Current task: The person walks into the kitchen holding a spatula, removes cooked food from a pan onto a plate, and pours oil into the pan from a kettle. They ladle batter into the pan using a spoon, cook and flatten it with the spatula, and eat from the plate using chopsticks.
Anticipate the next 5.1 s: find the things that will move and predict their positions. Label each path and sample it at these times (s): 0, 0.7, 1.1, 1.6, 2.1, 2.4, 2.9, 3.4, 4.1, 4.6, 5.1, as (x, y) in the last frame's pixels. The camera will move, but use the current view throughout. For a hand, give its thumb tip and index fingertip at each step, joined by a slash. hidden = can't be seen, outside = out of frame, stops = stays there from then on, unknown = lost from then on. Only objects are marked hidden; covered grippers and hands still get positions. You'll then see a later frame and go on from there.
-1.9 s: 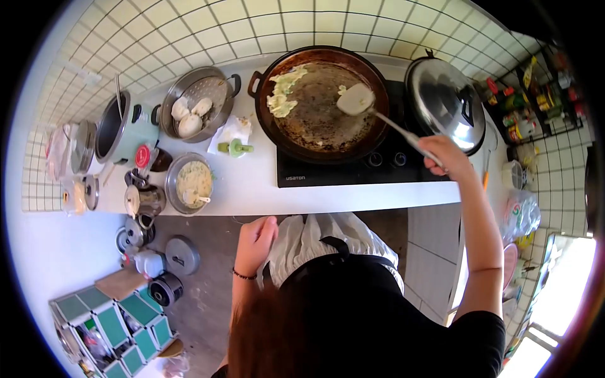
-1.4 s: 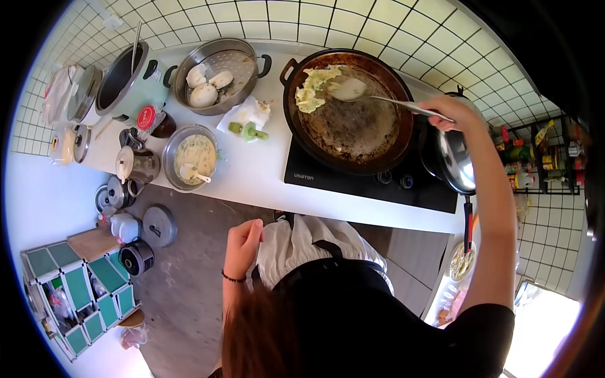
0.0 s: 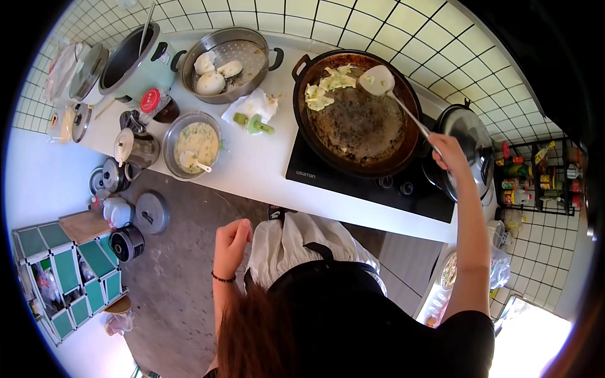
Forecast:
long metal spatula: (398, 100) (365, 96) (398, 97) (361, 111) (360, 109) (366, 107) (393, 132) (417, 175) (440, 328) (448, 321) (456, 308)
cooked yellow pancake: (327, 88) (321, 108) (321, 108) (310, 106) (317, 89) (328, 75) (363, 90) (398, 119) (463, 291) (463, 292) (458, 276)
left hand: (246, 221)/(246, 240) (240, 229)/(242, 247) (243, 232)/(244, 249) (242, 235)/(244, 252) (244, 231)/(245, 248) (239, 232)/(239, 249) (243, 225)/(239, 241) (273, 214)/(261, 227) (379, 256)/(362, 257) (399, 265)/(384, 268) (398, 263)/(384, 268)
right hand: (431, 136)/(427, 144) (418, 134)/(415, 120) (447, 101)/(453, 109) (411, 116)/(408, 125) (403, 126)/(398, 134) (402, 135)/(393, 142) (425, 180)/(413, 184) (434, 240)/(421, 237) (418, 373)/(411, 367) (433, 348)/(428, 346) (442, 330)/(445, 329)

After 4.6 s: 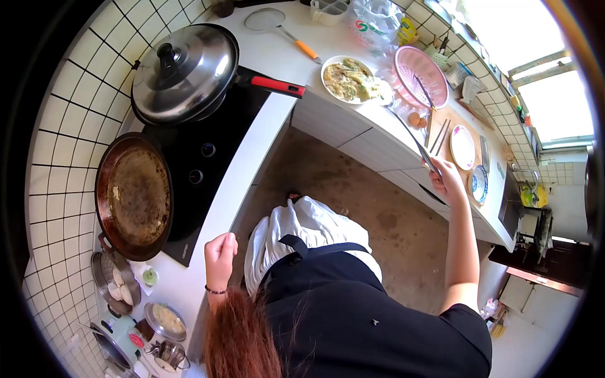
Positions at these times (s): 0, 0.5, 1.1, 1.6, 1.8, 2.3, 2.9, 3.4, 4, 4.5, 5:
long metal spatula: (402, 122) (396, 94) (398, 82) (138, 207) (119, 208) (102, 224) (114, 216) (95, 231) (120, 235) (140, 205) (114, 218)
cooked yellow pancake: (364, 88) (352, 81) (352, 81) hidden hidden hidden hidden hidden hidden hidden hidden
small pancake scrap: (115, 193) (115, 193) (115, 193) (115, 193) (115, 193) (101, 208) (106, 214) (99, 234) (134, 266) (147, 238) (115, 236)
left hand: (230, 235)/(230, 252) (227, 236)/(229, 254) (207, 257)/(213, 271) (178, 313)/(188, 323) (174, 330)/(185, 338) (174, 339)/(184, 345) (174, 341)/(185, 347) (174, 344)/(186, 350) (176, 336)/(186, 343) (179, 326)/(191, 333) (190, 332)/(203, 335)
right hand: (434, 158)/(427, 163) (421, 124)/(422, 118) (422, 131)/(418, 129) (167, 195)/(167, 185) (126, 192)/(130, 182) (109, 214)/(111, 204) (134, 210)/(129, 198) (111, 216)/(101, 220) (121, 216)/(113, 214) (129, 156)/(131, 158) (116, 183)/(119, 179)

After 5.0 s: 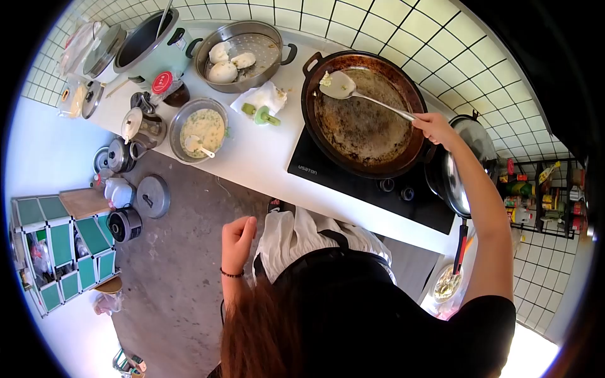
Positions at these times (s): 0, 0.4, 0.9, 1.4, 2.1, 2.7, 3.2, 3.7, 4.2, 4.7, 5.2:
long metal spatula: (365, 96) (368, 95) (437, 183) (443, 349) (470, 315) (325, 198) (230, 61) (244, 58) (242, 58) (225, 40) (321, 107)
steel oil kettle: (144, 129) (144, 129) (144, 129) (144, 129) (144, 129) (144, 129) (144, 129) (144, 129) (143, 130) (128, 143) (164, 106)
small pancake scrap: (325, 80) (328, 69) (426, 119) (471, 322) hidden hidden hidden hidden hidden hidden hidden
left hand: (253, 219)/(251, 235) (245, 213)/(240, 229) (274, 200)/(260, 211) (349, 253)/(331, 254) (333, 290)/(318, 294) (224, 254)/(224, 263) (164, 175)/(167, 178) (150, 164)/(148, 164) (135, 145)/(137, 151) (113, 161)/(115, 167) (131, 120)/(129, 127)
right hand: (415, 122)/(410, 118) (419, 135)/(415, 128) (442, 269)/(444, 256) (414, 374)/(417, 371) (441, 339)/(443, 335) (347, 276)/(344, 266) (240, 84)/(243, 92) (254, 82)/(268, 73) (254, 86)/(264, 77) (244, 64)/(239, 77) (310, 239)/(284, 229)

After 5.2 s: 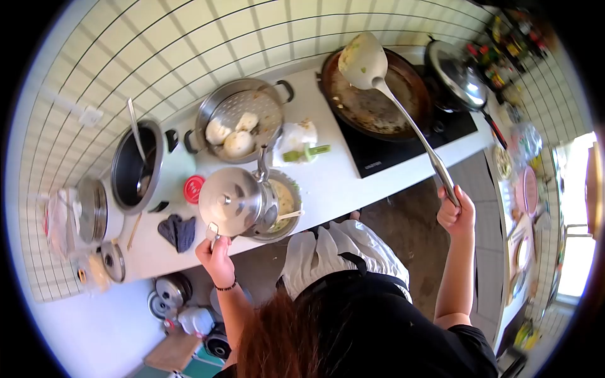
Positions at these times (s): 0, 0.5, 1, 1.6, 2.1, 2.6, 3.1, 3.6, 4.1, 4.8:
long metal spatula: (397, 104) (472, 186) (485, 203) (477, 187) (472, 184) (473, 191) (470, 188) (469, 187) (446, 133) (455, 125)
steel oil kettle: (237, 201) (335, 109) (361, 74) (359, 73) (357, 76) (354, 79) (357, 76) (355, 73) (325, 82) (287, 141)
left hand: (222, 237)/(225, 245) (319, 115)/(317, 128) (361, 64)/(361, 73) (368, 57)/(358, 65) (367, 59)/(351, 67) (366, 60)/(351, 66) (369, 58)/(355, 66) (358, 56)/(349, 66) (314, 86)/(313, 101) (300, 161)/(302, 157)
right hand: (459, 186)/(442, 195) (474, 252)/(472, 256) (477, 252)/(476, 258) (478, 243)/(475, 248) (475, 239)/(473, 245) (473, 243)/(469, 248) (472, 240)/(470, 249) (472, 237)/(469, 245) (466, 182)/(464, 188) (445, 184)/(441, 186)

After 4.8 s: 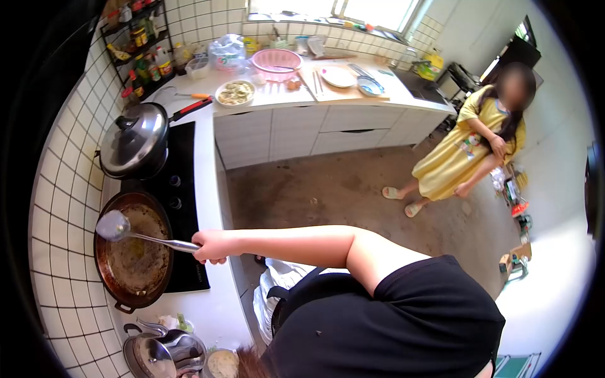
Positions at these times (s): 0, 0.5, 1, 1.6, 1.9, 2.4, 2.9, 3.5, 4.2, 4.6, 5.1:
long metal spatula: (142, 236) (156, 247) (154, 262) (131, 268) (153, 271) (122, 252) (146, 252) (130, 238) (140, 248) (158, 269) (152, 283)
steel oil kettle: (170, 355) (177, 359) outside outside outside outside (140, 377) outside outside outside outside
left hand: (183, 362)/(181, 357) (192, 365)/(188, 361) outside outside outside outside outside outside outside outside outside
right hand: (199, 257)/(202, 258) (206, 256)/(206, 253) (190, 253)/(179, 246) (151, 257)/(144, 249) (176, 250)/(168, 243) (137, 237)/(133, 231) (173, 236)/(165, 228) (146, 222)/(141, 216) (153, 236)/(149, 232) (179, 250)/(171, 245) (174, 264)/(166, 258)

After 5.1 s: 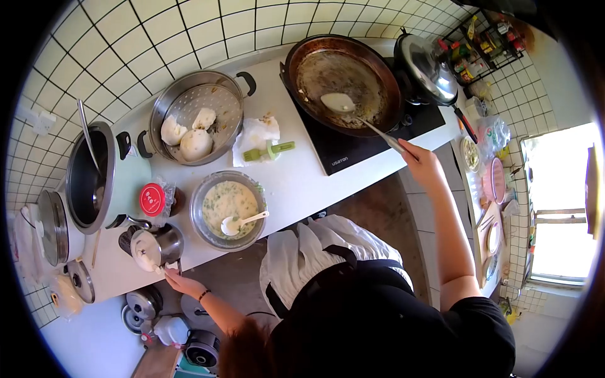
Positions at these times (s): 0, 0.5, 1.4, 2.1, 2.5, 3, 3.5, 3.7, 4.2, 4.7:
long metal spatula: (364, 122) (389, 107) (404, 96) (414, 125) (419, 116) (400, 98) (405, 120) (395, 106) (393, 116) (385, 101)
left hand: (167, 271)/(174, 268) (190, 283)/(187, 280) (246, 254)/(246, 251) (241, 242)/(242, 240) (236, 245)/(237, 243) (233, 266)/(235, 262) (228, 267)/(232, 264) (227, 265)/(230, 262) (224, 266)/(228, 263) (216, 273)/(220, 270)
right hand: (405, 154)/(402, 142) (425, 134)/(420, 124) (425, 117)/(421, 108) (448, 151)/(441, 141) (450, 133)/(444, 125) (431, 113)/(426, 108) (441, 131)/(435, 124) (432, 123)/(426, 115) (434, 147)/(432, 140) (428, 146)/(425, 154)

